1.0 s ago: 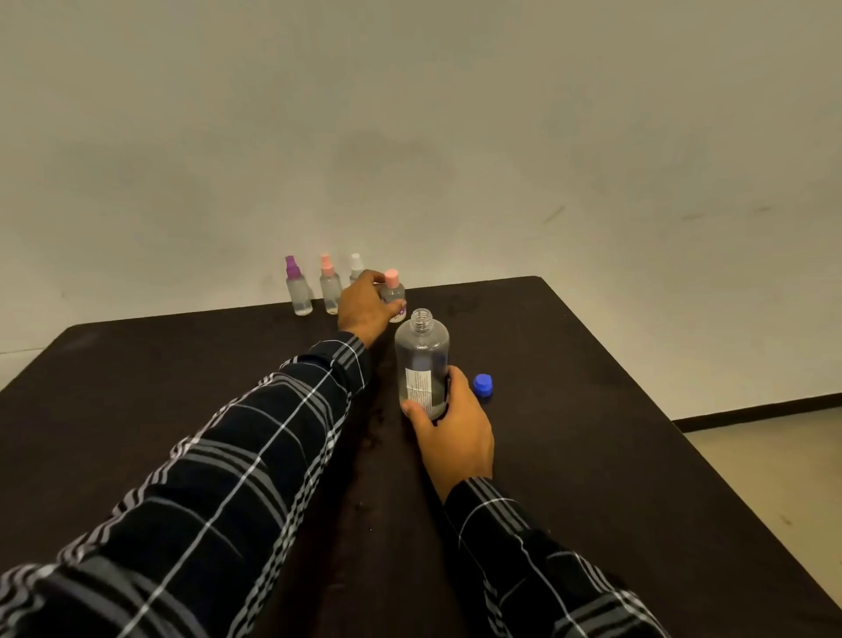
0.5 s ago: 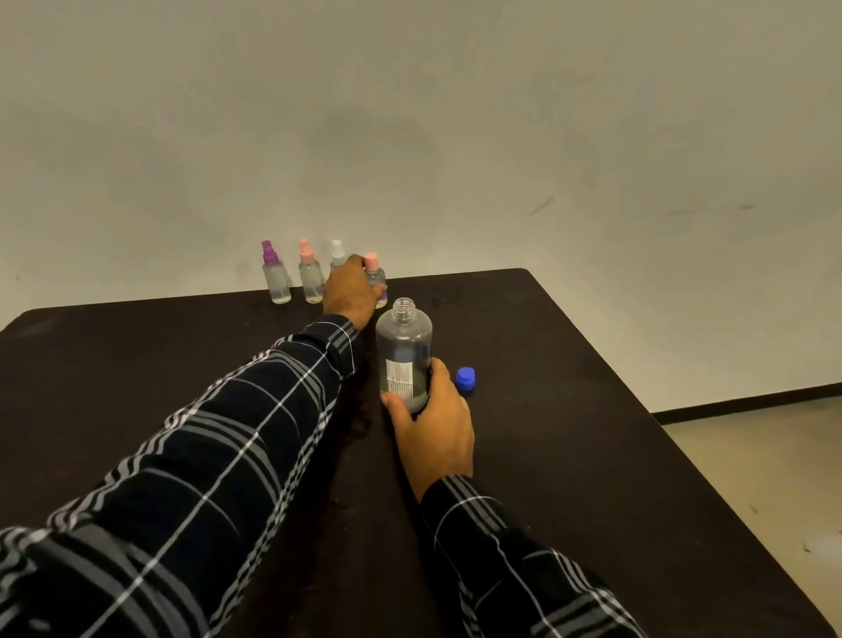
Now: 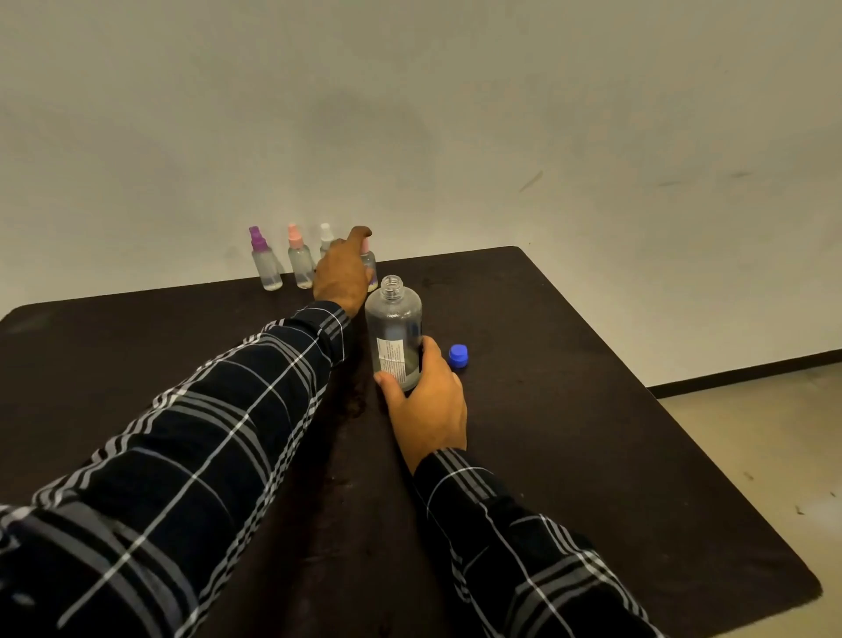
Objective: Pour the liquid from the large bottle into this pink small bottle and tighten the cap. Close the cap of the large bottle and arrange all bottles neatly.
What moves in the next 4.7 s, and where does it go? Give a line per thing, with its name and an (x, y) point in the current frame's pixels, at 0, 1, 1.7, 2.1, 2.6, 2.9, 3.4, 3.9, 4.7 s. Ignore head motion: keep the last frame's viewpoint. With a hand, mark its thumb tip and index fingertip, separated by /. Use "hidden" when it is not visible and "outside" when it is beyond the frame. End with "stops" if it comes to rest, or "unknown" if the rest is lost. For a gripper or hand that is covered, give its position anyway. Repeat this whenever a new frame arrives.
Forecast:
large clear bottle: (393, 334) (390, 337) (355, 394) stops
blue screw cap: (458, 355) (458, 355) (459, 353) (393, 327) (345, 332) (340, 335) stops
left hand: (364, 263)/(362, 230) (399, 352)/(389, 321) (378, 416)/(340, 359) (380, 419)/(343, 362) stops
right hand: (381, 371)/(423, 331) (384, 380)/(405, 345) (450, 363)/(454, 337) (401, 337)/(394, 315) (361, 336)/(336, 309) (352, 336)/(328, 316) (315, 353)/(361, 312) (339, 352)/(345, 316) (349, 355)/(333, 314)

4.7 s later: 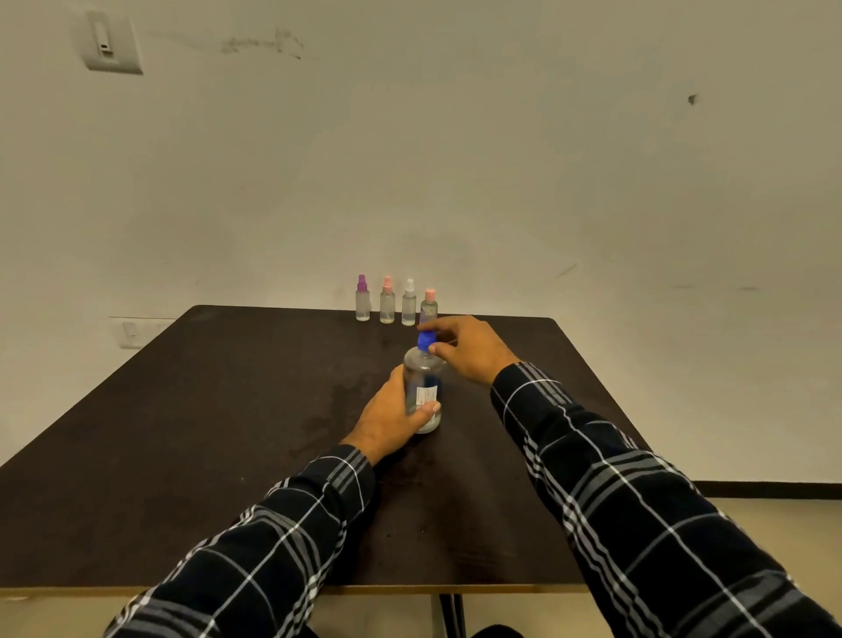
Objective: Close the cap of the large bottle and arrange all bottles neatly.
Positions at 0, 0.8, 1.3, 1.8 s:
large clear bottle: (422, 387) (426, 384) (472, 326) (469, 298)
blue screw cap: (426, 339) (429, 337) (477, 290) (475, 267)
left hand: (437, 402)/(418, 366) (435, 408)/(420, 367) (361, 297)/(353, 279) (371, 294)/(362, 284)
right hand: (429, 351)/(422, 327) (412, 385)/(430, 355) (461, 322)/(482, 305) (461, 295)/(479, 282)

